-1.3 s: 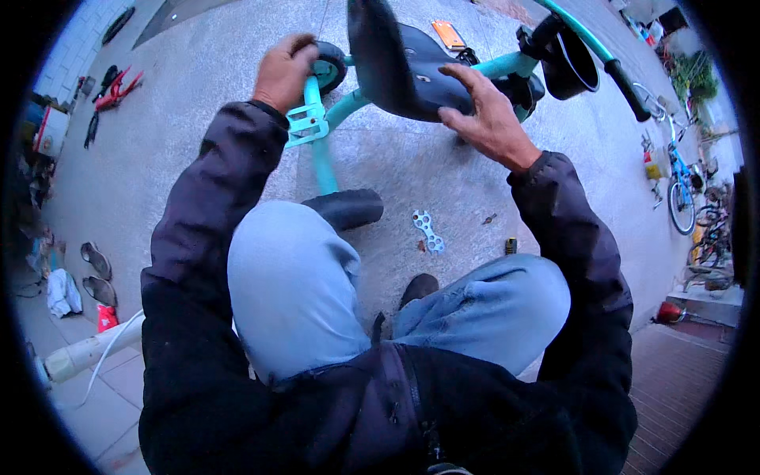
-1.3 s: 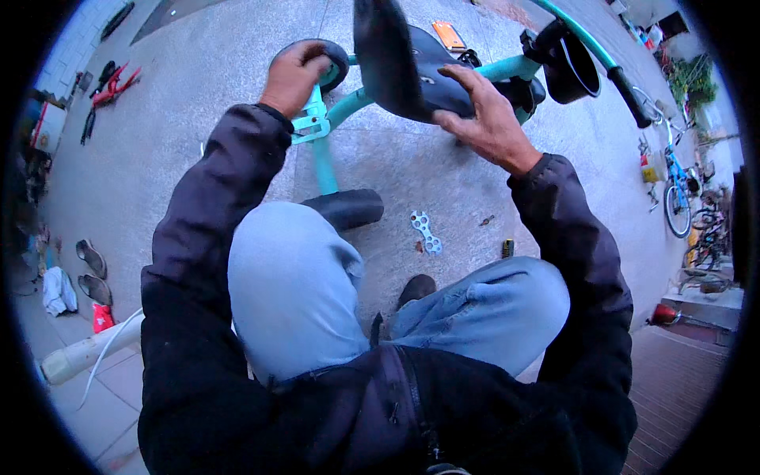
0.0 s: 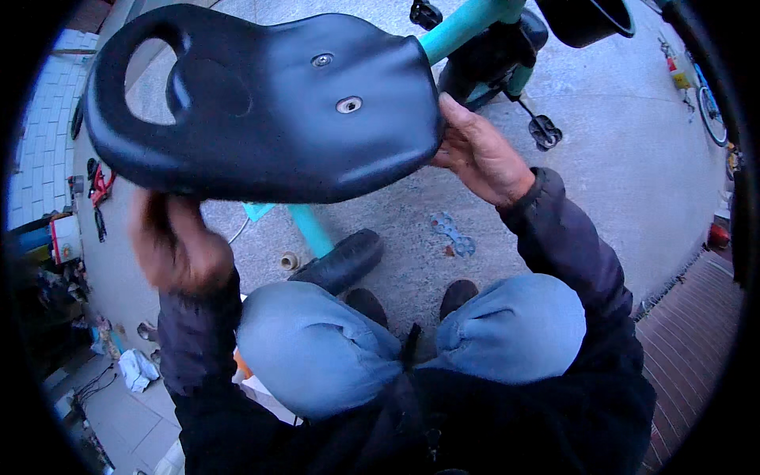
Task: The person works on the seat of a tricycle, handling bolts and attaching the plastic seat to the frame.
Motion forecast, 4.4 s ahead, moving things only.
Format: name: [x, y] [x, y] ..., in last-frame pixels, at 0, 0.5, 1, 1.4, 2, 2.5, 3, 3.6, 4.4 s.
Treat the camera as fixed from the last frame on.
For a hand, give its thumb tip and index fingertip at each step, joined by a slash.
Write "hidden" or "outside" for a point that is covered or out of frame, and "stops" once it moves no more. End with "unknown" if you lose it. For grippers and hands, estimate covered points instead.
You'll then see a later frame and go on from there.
teal tricycle with black plastic seat: [380, 89] [357, 83] [342, 101] [336, 119] [356, 112] [340, 111] [340, 109] [343, 103] [365, 118]
left hand: [176, 202]/[161, 173] [376, 198]/[396, 139] [325, 225]/[319, 139] [312, 227]/[322, 148] [316, 202]/[327, 143] [318, 201]/[324, 137] [323, 205]/[324, 139] [312, 183]/[310, 133] [334, 213]/[355, 165]
right hand: [452, 94]/[412, 106] [377, 118]/[352, 117] [364, 136]/[330, 128] [358, 150]/[329, 153] [369, 147]/[336, 153] [386, 96]/[344, 115] [385, 73]/[358, 76] [410, 190]/[393, 190] [500, 251]/[500, 247]

